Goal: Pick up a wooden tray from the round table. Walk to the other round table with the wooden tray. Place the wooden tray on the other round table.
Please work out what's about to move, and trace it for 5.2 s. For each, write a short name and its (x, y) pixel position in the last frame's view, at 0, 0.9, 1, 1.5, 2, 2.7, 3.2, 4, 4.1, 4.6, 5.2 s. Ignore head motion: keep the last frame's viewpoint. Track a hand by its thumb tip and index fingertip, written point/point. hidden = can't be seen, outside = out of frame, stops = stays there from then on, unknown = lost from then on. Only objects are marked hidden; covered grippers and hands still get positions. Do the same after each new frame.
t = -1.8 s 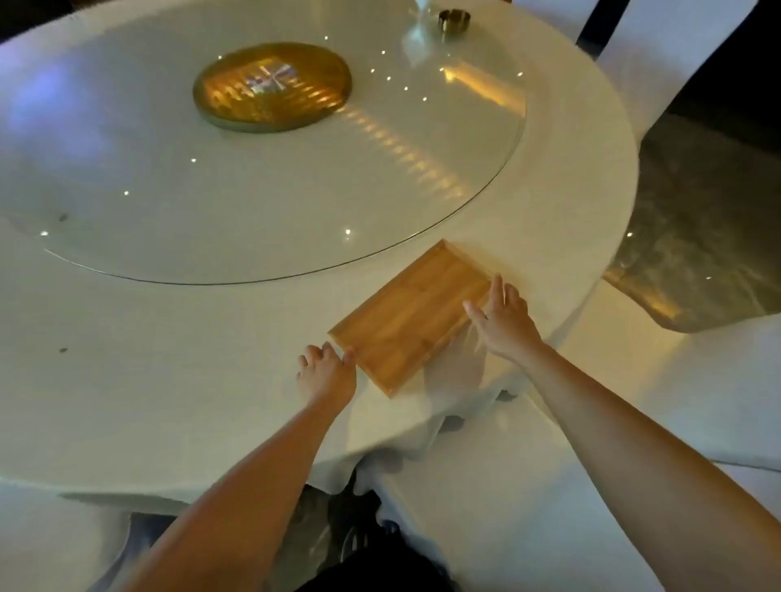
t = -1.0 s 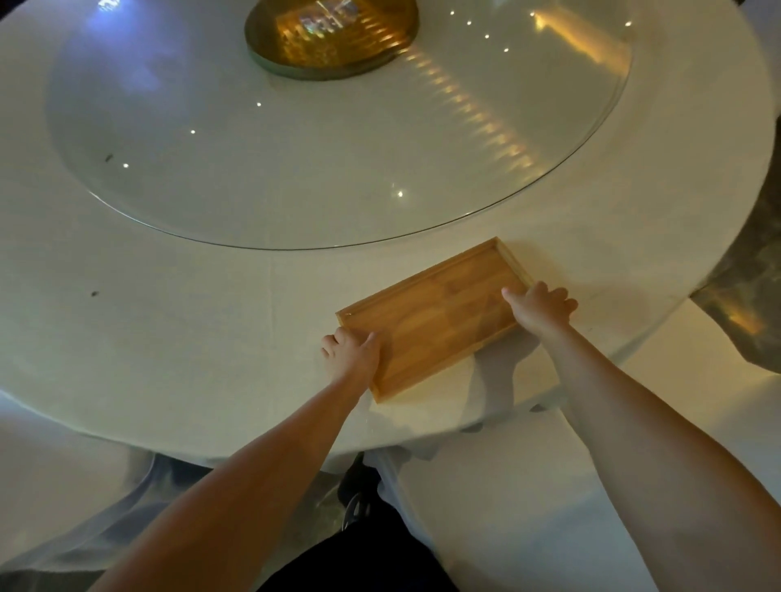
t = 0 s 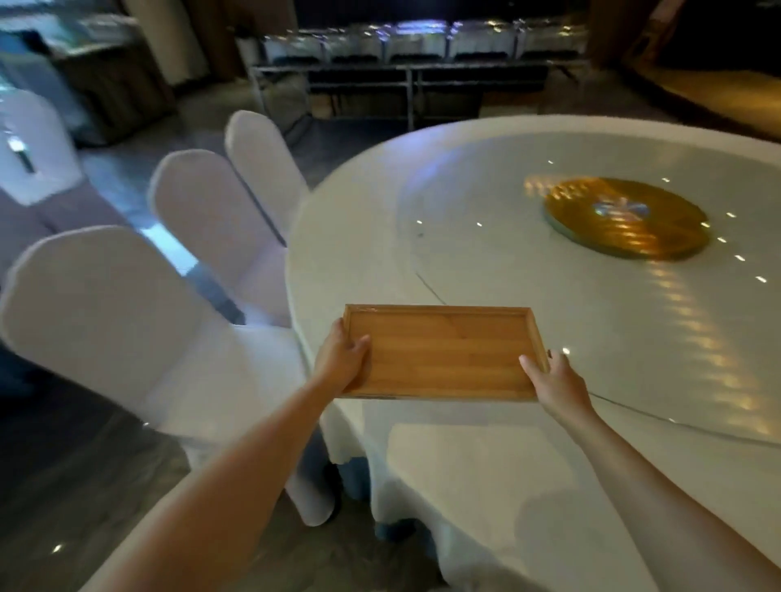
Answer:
wooden tray: (442, 353) outside outside outside outside outside outside outside outside outside outside
left hand: (369, 332)/(352, 317) outside outside outside outside outside outside outside outside outside outside
right hand: (520, 354)/(546, 350) outside outside outside outside outside outside outside outside outside outside

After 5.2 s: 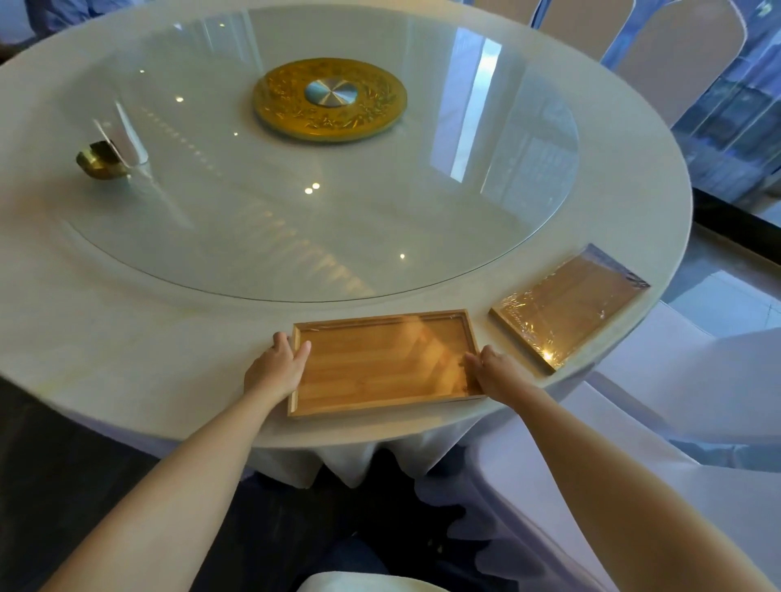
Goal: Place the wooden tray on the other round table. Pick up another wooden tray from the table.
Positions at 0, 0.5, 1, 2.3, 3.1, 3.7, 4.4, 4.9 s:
wooden tray: (383, 363) (390, 380) (390, 380) (390, 380) (390, 380) (390, 380) (387, 402) (399, 404)
plastic-wrapped wooden tray: (570, 306) (570, 306) (572, 305) (444, 289) (386, 351) (385, 355) (385, 354) (401, 352)
left hand: (304, 337)/(281, 336) (397, 293)/(379, 303) (512, 318)/(481, 338) (364, 278)/(334, 291) (305, 339)/(282, 349) (302, 345)/(280, 355) (304, 344)/(308, 368) (316, 330)/(308, 349)
right hand: (467, 350)/(479, 363) (574, 287)/(577, 287) (628, 269)/(632, 267) (513, 283)/(529, 293) (454, 344)/(478, 347) (454, 351)/(479, 354) (453, 352)/(457, 366) (474, 362)/(473, 370)

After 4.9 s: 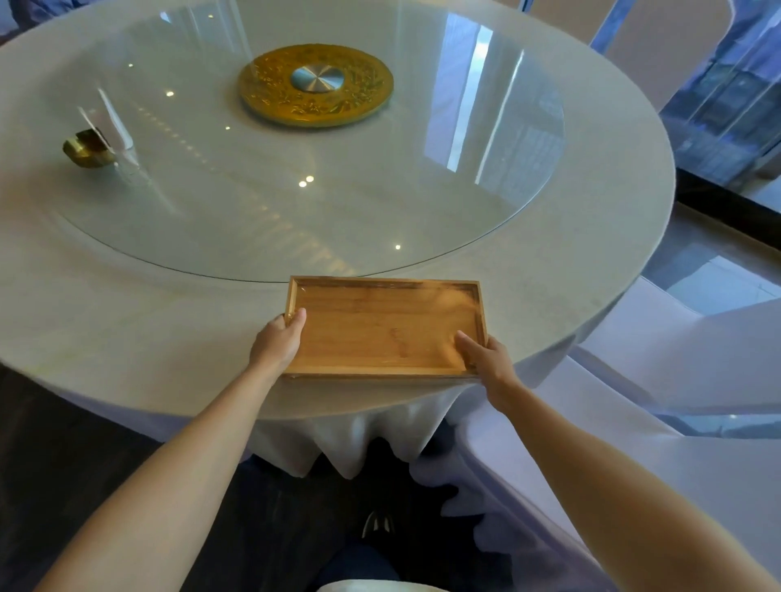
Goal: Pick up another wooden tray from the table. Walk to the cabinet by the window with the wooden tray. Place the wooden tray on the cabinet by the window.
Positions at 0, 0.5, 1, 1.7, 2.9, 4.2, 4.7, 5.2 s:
wooden tray: (383, 376) (609, 412) outside outside outside outside outside outside
plastic-wrapped wooden tray: (384, 326) (640, 350) outside hidden hidden outside outside outside
wooden tray: hidden (604, 419) outside outside outside outside outside outside
left hand: (301, 307)/(296, 327) (543, 290)/(517, 313) outside outside outside outside outside outside
right hand: (455, 333)/(455, 343) (770, 403)/(735, 405) unknown

